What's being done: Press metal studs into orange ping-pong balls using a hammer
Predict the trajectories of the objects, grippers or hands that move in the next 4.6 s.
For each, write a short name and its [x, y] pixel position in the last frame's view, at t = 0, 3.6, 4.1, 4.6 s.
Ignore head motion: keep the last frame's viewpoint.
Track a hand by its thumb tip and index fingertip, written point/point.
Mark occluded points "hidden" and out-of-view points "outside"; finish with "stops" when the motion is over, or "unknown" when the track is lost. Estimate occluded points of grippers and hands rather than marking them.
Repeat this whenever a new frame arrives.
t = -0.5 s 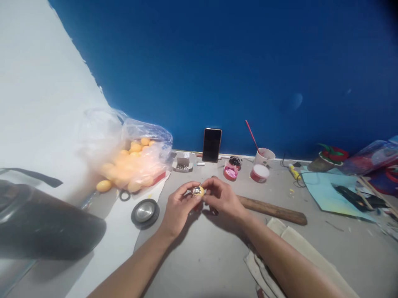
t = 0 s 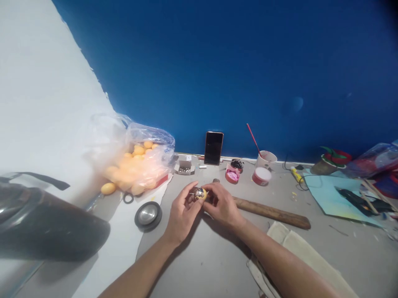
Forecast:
orange ping-pong ball with metal studs: [200, 195] hidden hidden [208, 192]
dark metal thermos bottle: [47, 227] hidden hidden outside

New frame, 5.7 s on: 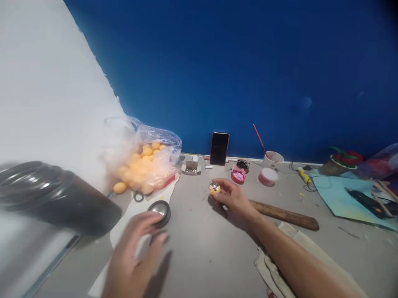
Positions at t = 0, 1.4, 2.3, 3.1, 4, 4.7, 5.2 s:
orange ping-pong ball with metal studs: [215, 190] [200, 188] [203, 192] [202, 192] [199, 189] [203, 193] [211, 199]
claw hammer with wooden handle: [267, 210] [249, 203] [253, 201] [250, 202] [262, 203] stops
left hand: [174, 230]/[169, 213] [206, 192]/[200, 184] [210, 197]/[205, 188] [207, 199]/[202, 189] [203, 191]/[199, 186] [209, 196]/[204, 189] [214, 202]/[208, 190]
right hand: [212, 197]/[213, 184] [231, 201]/[229, 203] [232, 199]/[228, 198] [229, 202]/[224, 199] [229, 200]/[226, 199] [227, 197]/[219, 191] [214, 202]/[208, 195]

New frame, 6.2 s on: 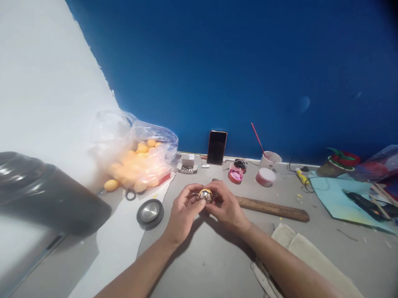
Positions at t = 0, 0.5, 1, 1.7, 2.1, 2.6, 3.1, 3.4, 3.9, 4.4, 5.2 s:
left hand: [207, 198]/[203, 189] [201, 195]/[200, 189] [204, 199]/[200, 190] [200, 198]/[200, 196] [203, 199]/[202, 198] [203, 199]/[203, 197] [202, 193]/[203, 192] [200, 191]/[201, 190] [201, 192]/[207, 196] [205, 196]/[206, 199] [188, 169]/[190, 173]

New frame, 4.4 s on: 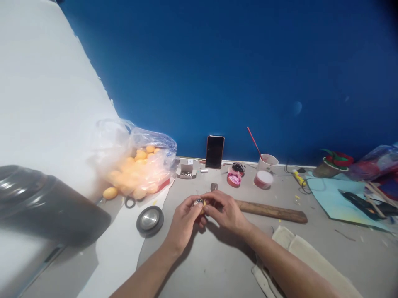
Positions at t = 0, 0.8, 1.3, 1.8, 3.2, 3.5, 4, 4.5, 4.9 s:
orange ping-pong ball with metal studs: [200, 203] [206, 197] [205, 198] [206, 198] [210, 191] [213, 188] [211, 191] stops
small metal stud: hidden hidden hidden hidden [198, 175] [207, 191] [203, 191] [205, 191] [206, 192]
left hand: [204, 201]/[205, 204] [186, 174]/[189, 178] [188, 172]/[190, 175] [188, 173]/[189, 176] [195, 178]/[196, 175] [208, 194]/[204, 189] [205, 192]/[202, 189] [206, 192]/[204, 190] [206, 190]/[205, 191]
right hand: [205, 209]/[198, 202] [205, 206]/[205, 197] [204, 207]/[205, 200] [204, 207]/[205, 199] [212, 200]/[210, 191] [213, 196]/[212, 184] [212, 197]/[211, 189] stops

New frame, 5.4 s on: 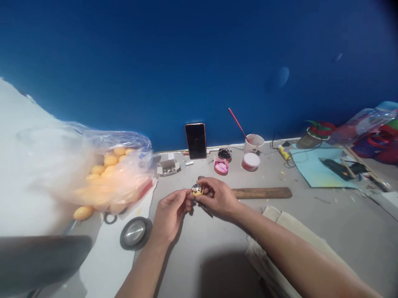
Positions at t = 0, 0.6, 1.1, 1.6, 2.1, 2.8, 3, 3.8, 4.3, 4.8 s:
left hand: [189, 193]/[190, 193] [195, 195]/[193, 200] [198, 197]/[194, 202] [196, 197]/[195, 200] [195, 196]/[194, 200] [193, 197]/[194, 199] [196, 197]/[192, 193] stops
right hand: [198, 197]/[197, 187] [197, 198]/[196, 188] [196, 199]/[196, 189] [197, 198]/[196, 188] [195, 200]/[196, 191] [199, 196]/[199, 200] [199, 196]/[202, 200] [197, 197]/[201, 202] stops

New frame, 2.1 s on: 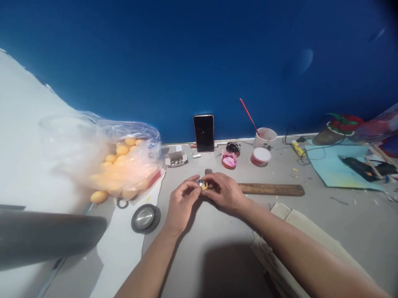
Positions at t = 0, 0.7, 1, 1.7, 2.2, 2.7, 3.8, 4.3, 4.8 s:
right hand: [201, 192]/[202, 183] [205, 189]/[205, 192] [205, 188]/[207, 192] [203, 189]/[207, 194] stops

